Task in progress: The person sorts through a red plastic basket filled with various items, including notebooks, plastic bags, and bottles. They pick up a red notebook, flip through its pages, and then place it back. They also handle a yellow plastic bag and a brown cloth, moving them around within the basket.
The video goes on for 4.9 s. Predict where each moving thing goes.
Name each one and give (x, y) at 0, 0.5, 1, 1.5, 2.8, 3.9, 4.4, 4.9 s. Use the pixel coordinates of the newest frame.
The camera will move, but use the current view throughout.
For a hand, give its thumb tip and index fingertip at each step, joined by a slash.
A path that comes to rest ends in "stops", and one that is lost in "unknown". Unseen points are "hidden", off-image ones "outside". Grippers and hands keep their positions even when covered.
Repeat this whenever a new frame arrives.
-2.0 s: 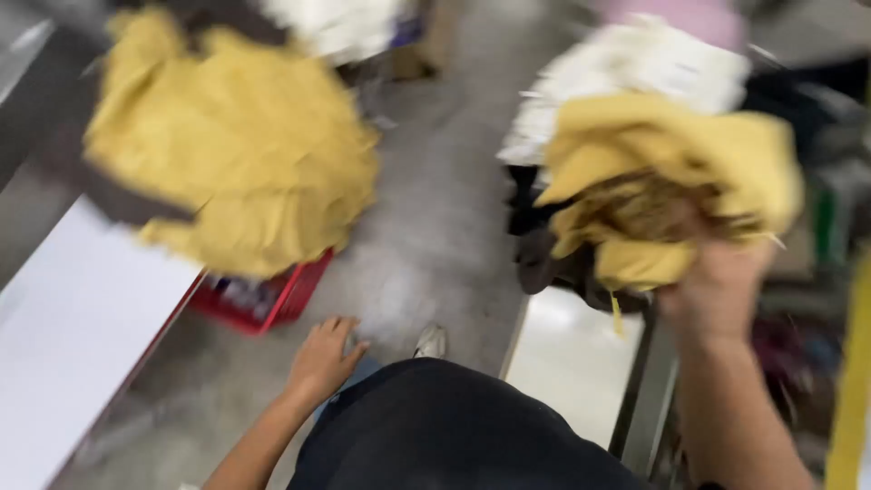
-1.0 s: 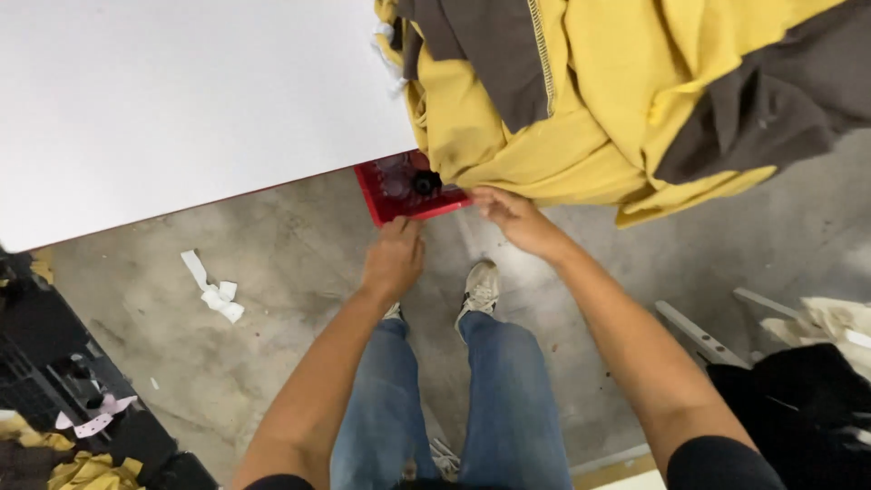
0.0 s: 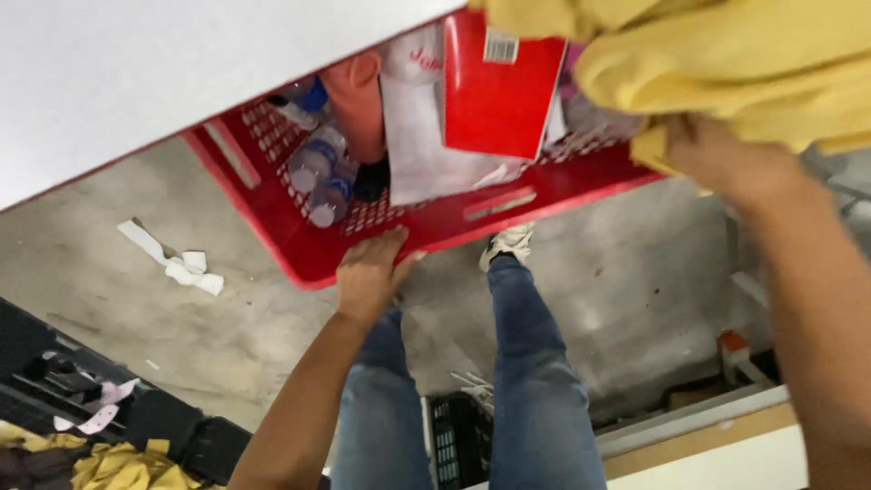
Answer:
red plastic basket: (429, 157) (359, 209) (370, 236) stops
red spiral notebook with white label: (499, 84) (499, 84) (411, 213) (434, 309) (153, 6) (145, 11) (121, 8) outside
left hand: (422, 261)/(403, 235) (346, 357)/(329, 314) (387, 225)/(369, 201) (379, 327)/(381, 304) outside outside outside outside
right hand: (681, 105)/(684, 73) (553, 213)/(553, 193) (423, 243)/(444, 216) (514, 289)/(485, 261) (151, 58)/outside outside outside outside

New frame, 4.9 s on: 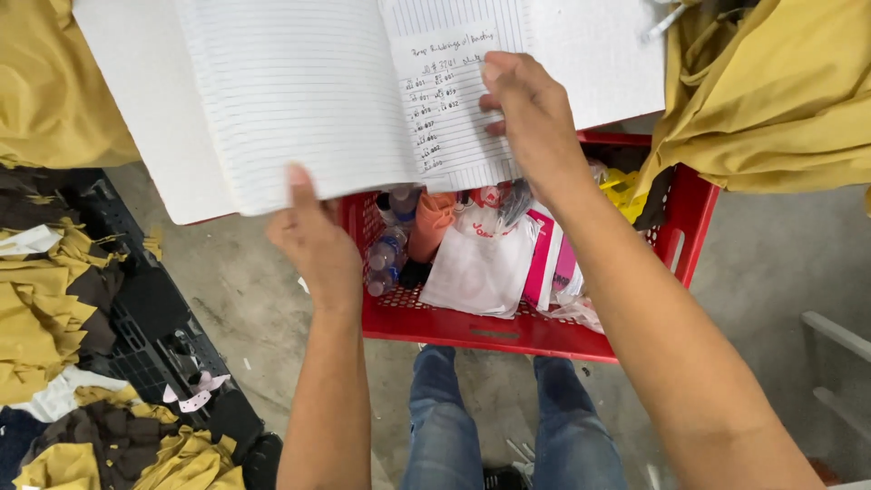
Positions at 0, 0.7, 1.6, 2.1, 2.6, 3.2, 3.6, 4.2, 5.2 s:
red spiral notebook with white label: (388, 95) (360, 88) (337, 107) (358, 112) (321, 120) (308, 125) (348, 114) (346, 122) (413, 110)
left hand: (306, 174)/(330, 178) (418, 134)/(357, 65) (241, 162)/(223, 107) (271, 133)/(300, 108) (177, 163)/(209, 138) (257, 149)/(198, 103) (224, 146)/(247, 128) (218, 144)/(246, 141) (359, 183)/(348, 126)
right hand: (487, 75)/(474, 65) (423, 61)/(404, 72) (412, 189)/(393, 80) (395, 182)/(373, 100) (444, 64)/(427, 48) (329, 49)/(338, 50) (494, 95)/(479, 72) (498, 70)/(480, 58) (521, 117)/(517, 74)

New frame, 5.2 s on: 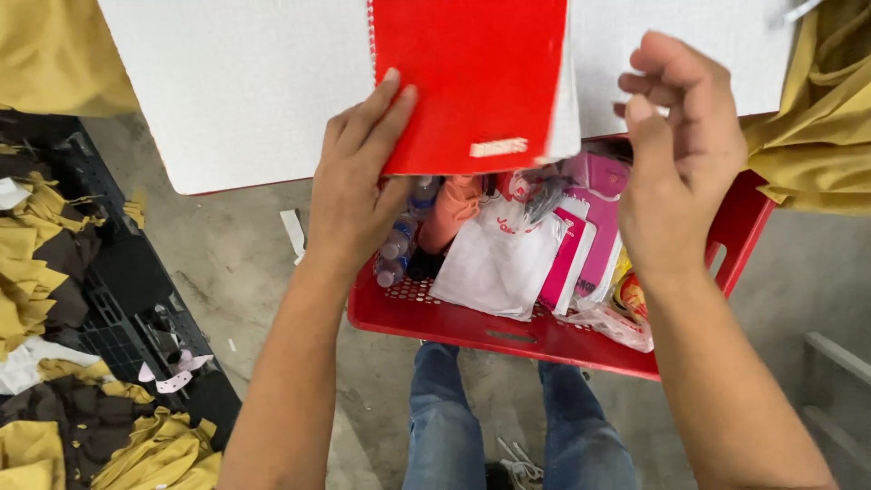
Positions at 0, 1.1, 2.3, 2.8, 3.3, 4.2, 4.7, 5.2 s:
red spiral notebook with white label: (474, 82) (375, 113) stops
red spiral notebook with oval logo: hidden hidden hidden hidden hidden (520, 222) (520, 222) (496, 212)
Jollibee plastic bag: (524, 201) (524, 201) (516, 332) hidden hidden hidden hidden hidden
folded white papers: (495, 269) (495, 269) (495, 269) (495, 269) (506, 244) (637, 230) (637, 230) (567, 241)
gray pen: hidden hidden (662, 360) (596, 292) (543, 227) (773, 319) (594, 286) (632, 288)
yellow pencil: hidden hidden hidden hidden hidden (542, 188) (577, 273) (628, 273)
left hand: (405, 162)/(405, 91) (352, 189)/(379, 206) (474, 358)/(467, 369) unknown
right hand: (637, 100)/(647, 45) (598, 134)/(618, 136) (675, 344)/(659, 337) (577, 287)/(576, 288) (537, 236)/(542, 236) (745, 314)/(761, 309) (574, 279)/(570, 268) (622, 278)/(616, 274)

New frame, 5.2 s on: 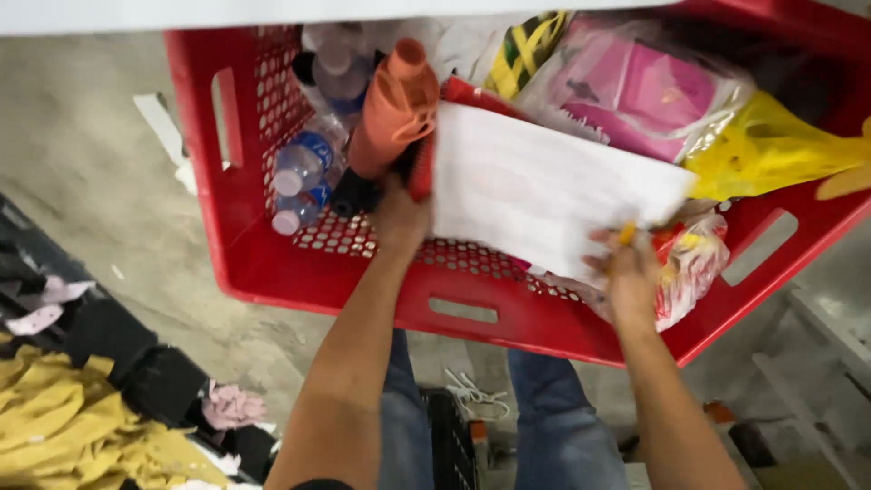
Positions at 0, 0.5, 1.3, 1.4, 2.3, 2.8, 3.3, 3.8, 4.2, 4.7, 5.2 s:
red spiral notebook with white label: (204, 11) (204, 11) (204, 11) (204, 11) (204, 11) (204, 11) (204, 11) outside (382, 51) outside outside
red spiral notebook with oval logo: (449, 129) (531, 341) hidden hidden hidden hidden hidden hidden hidden hidden hidden
folded white papers: (551, 191) (554, 221) (561, 287) stops
gray pen: (639, 283) (687, 283) hidden hidden hidden hidden hidden hidden hidden hidden hidden
yellow pencil: (626, 237) (684, 265) hidden hidden hidden hidden hidden hidden hidden hidden hidden
left hand: (431, 198)/(402, 191) (436, 419)/(421, 375) unknown
right hand: (616, 243)/(609, 237) (650, 297)/(637, 289) unknown

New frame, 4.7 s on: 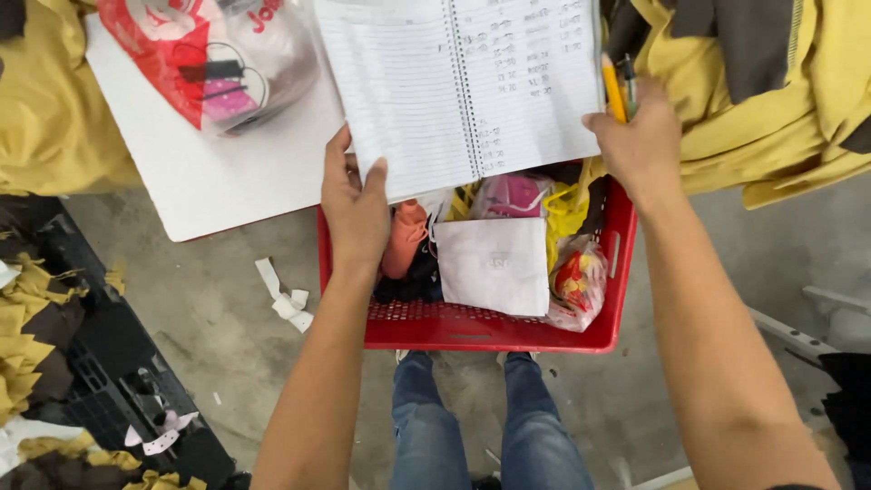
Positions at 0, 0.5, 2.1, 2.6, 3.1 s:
red spiral notebook with white label: (465, 88) (508, 96) (368, 147) (339, 154) hidden
folded white papers: (493, 265) (493, 265) (499, 259) (499, 262) (449, 225)
left hand: (380, 161)/(359, 122) (466, 107)/(439, 91) (357, 96)/(338, 120) (425, 112)/(396, 119) unknown
right hand: (580, 118)/(604, 85) (570, 59)/(570, 46) (534, 301)/(546, 302) (493, 332)/(491, 323) (465, 257)/(468, 241)

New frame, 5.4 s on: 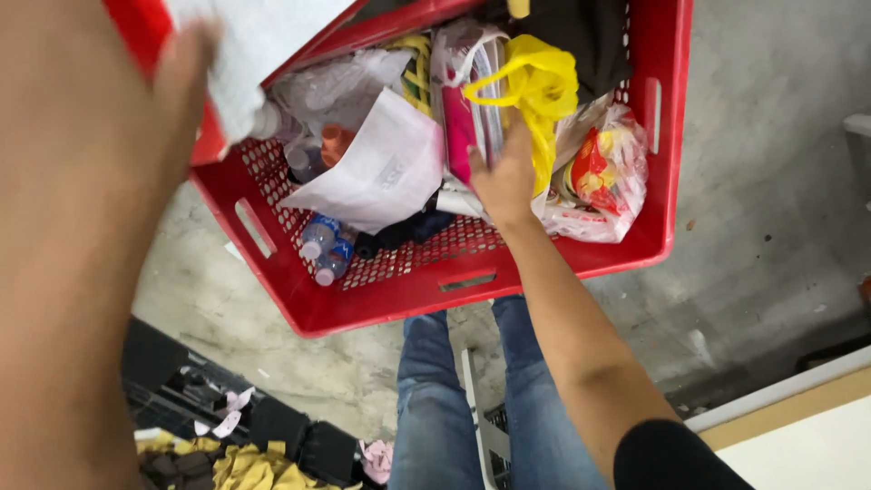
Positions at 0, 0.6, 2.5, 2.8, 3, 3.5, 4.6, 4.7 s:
red spiral notebook with white label: (184, 68) (16, 54) stops
yellow plastic bag: (538, 95) (511, 114) (497, 190) stops
small bright pink notebook: (460, 129) (441, 145) (385, 164) stops
pink books in clear plastic: (479, 95) (452, 134) (409, 154) stops
left hand: (199, 20)/(88, 5) (479, 191)/(430, 136) (296, 306)/(277, 262) unknown
right hand: (473, 148)/(510, 107) (545, 142)/(541, 149) (543, 339)/(512, 312) (483, 389)/(452, 365) (446, 415)/(414, 395) (419, 420)/(384, 404) outside outside

